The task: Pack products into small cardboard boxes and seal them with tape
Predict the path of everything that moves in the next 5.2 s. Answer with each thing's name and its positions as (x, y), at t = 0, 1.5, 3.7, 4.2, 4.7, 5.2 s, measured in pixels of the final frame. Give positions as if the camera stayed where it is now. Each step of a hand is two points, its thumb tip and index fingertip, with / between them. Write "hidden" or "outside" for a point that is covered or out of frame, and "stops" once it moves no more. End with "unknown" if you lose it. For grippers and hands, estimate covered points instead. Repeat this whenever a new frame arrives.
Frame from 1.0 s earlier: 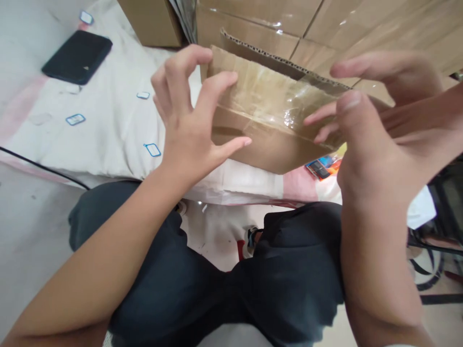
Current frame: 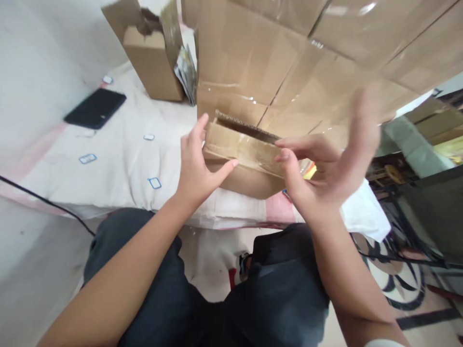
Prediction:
small cardboard box: (245, 159) (241, 165) (231, 168) (224, 174) (221, 174) (380, 166)
left hand: (239, 164)/(210, 115) (222, 152)/(242, 138) (219, 155)/(235, 147) (235, 189)/(255, 175) (247, 206)/(259, 197) (236, 196)/(248, 188)
right hand: (282, 158)/(323, 104) (330, 69)/(349, 44) (281, 143)/(262, 154) (271, 248)/(294, 183) (276, 238)/(307, 190) (408, 191)/outside

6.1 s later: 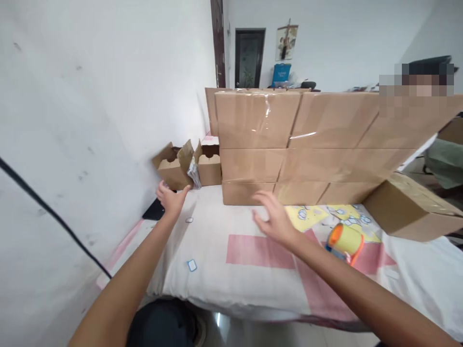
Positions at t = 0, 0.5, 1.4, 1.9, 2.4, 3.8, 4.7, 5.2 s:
small cardboard box: (174, 168) (171, 162) (210, 220) (293, 258) (293, 250) (276, 254) (282, 256) (286, 261)
white Super Meal packets: (194, 170) (190, 162) (297, 175) (284, 228) (276, 231) (279, 251) (289, 259) (296, 265)
left hand: (188, 187)/(166, 182) (188, 176)/(159, 170) (199, 255)/(171, 215) (243, 290)/(239, 219) (165, 220)/(158, 213) (249, 238)/(255, 238) (245, 245)/(243, 249) (266, 262)/(265, 264)
right hand: (255, 209)/(251, 196) (191, 179)/(196, 175) (329, 203)/(321, 194) (317, 234)/(314, 236) (302, 239)/(303, 237) (297, 268)/(290, 243) (323, 254)/(313, 245) (330, 249)/(323, 240)

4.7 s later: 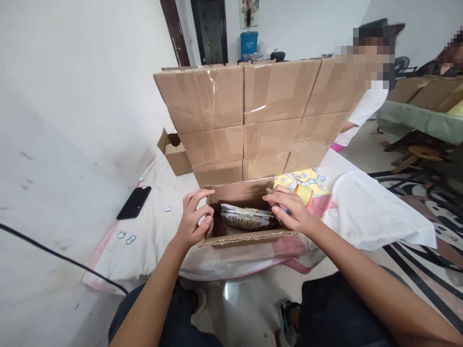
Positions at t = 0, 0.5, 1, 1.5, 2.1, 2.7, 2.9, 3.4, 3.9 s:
small cardboard box: (242, 217) (245, 221) (246, 228) (247, 228) (248, 229) (242, 219) (243, 219) (241, 215) (226, 206)
white Super Meal packets: (246, 217) (251, 220) (252, 222) (255, 216) (249, 222) hidden hidden hidden hidden
orange and blue tape dispenser: (302, 197) (302, 197) (302, 197) (302, 197) (302, 197) (302, 197) (302, 197) (302, 197) (297, 207)
left hand: (209, 214)/(211, 219) (229, 223)/(229, 226) (237, 226)/(239, 225) (238, 222)/(237, 227) (219, 198)/(216, 181) (216, 202)/(228, 206) (229, 212)/(234, 208) (248, 231)/(265, 224) (251, 223)/(262, 223)
right hand: (272, 208)/(263, 202) (277, 203)/(269, 196) (279, 202)/(270, 195) (280, 199)/(271, 195) (273, 207)/(268, 189) (276, 222)/(272, 182) (267, 212)/(265, 183) (308, 182)/(314, 179) (292, 208)/(290, 205)

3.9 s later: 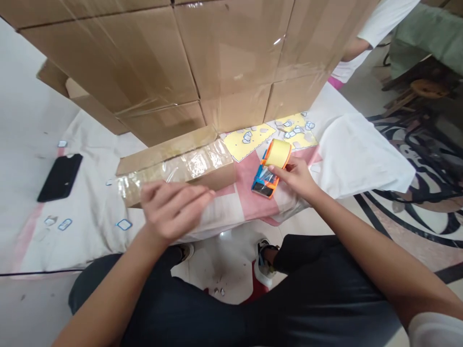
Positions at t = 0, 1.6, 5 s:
orange and blue tape dispenser: (272, 168) (336, 147) (371, 87)
left hand: (204, 197)/(217, 196) (283, 254)/(288, 265) unknown
right hand: (267, 169)/(265, 164) (351, 121)/(311, 134) (357, 79)/(368, 84)

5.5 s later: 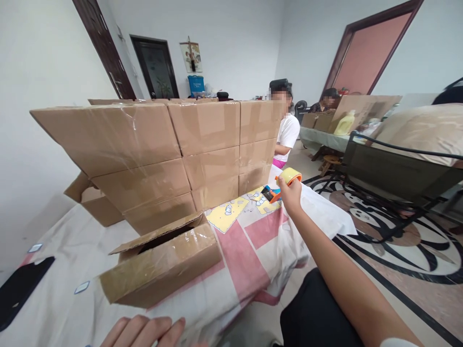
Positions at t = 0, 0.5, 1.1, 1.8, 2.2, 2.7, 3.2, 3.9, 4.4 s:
small cardboard box: (165, 260) (165, 260) (165, 260) (165, 260) (165, 260) (165, 260) (165, 260) (174, 260) (176, 259)
orange and blue tape dispenser: (283, 184) (275, 214) stops
right hand: (279, 177)/(282, 180) (275, 194)/(276, 200) (211, 306)/(204, 283) (187, 257)/(187, 266) (156, 295)/(163, 290) (131, 265)/(150, 242) (112, 270)/(128, 252) (109, 268)/(123, 256) (114, 263)/(119, 258)

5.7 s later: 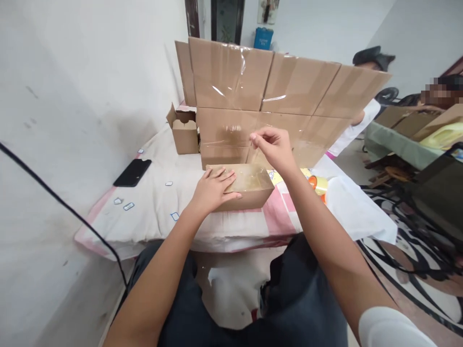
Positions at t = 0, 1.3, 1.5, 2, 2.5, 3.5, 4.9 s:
small cardboard box: (240, 186) (242, 192) (242, 193) (269, 192) (350, 177) (342, 161) (342, 161)
small cardboard box: (184, 130) (184, 130) (184, 130) (184, 130) (184, 130) (168, 127) (224, 188)
left hand: (239, 195)/(239, 179) (231, 198)/(237, 183) (232, 203)/(240, 184) (239, 203)/(251, 187) (248, 221)/(257, 209) (182, 137)/(175, 130) (216, 133)/(215, 140)

